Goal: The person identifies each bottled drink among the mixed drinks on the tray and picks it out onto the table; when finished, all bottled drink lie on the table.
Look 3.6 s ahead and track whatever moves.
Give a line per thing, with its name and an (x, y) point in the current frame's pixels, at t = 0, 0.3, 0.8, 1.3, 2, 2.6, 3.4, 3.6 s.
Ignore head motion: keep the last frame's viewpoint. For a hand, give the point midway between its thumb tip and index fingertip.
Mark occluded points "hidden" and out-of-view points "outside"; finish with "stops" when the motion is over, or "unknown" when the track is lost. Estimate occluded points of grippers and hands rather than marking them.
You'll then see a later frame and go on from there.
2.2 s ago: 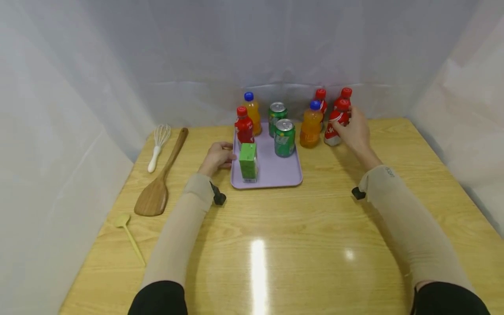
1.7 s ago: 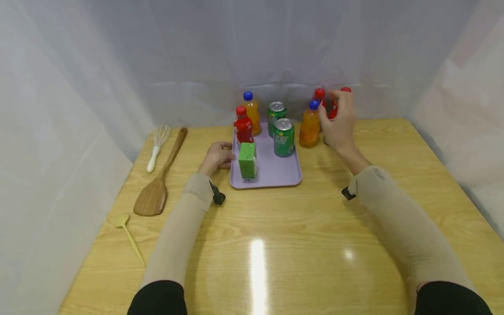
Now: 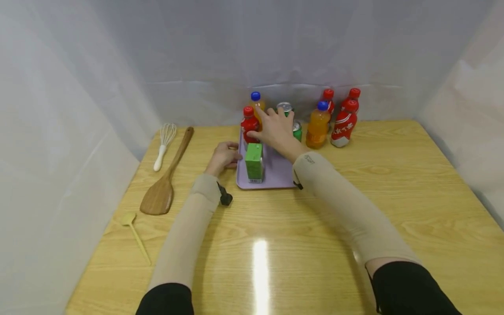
red bottle with red cap: (250, 128) (250, 128) (249, 128) (248, 127) (250, 119) (254, 108) (279, 105) (289, 105)
right hand: (245, 121) (243, 123) (242, 125) (240, 123) (242, 114) (247, 104) (273, 98) (282, 99)

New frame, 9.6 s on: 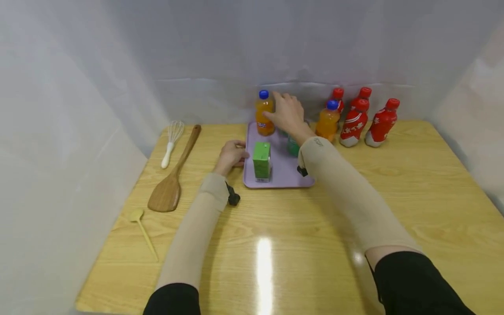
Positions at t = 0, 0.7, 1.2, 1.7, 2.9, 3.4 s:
orange soda bottle with blue cap: (265, 114) (265, 114) (264, 114) (262, 115) (258, 99) (263, 97)
right hand: (262, 104) (258, 104) (257, 106) (253, 105) (250, 88) (256, 85)

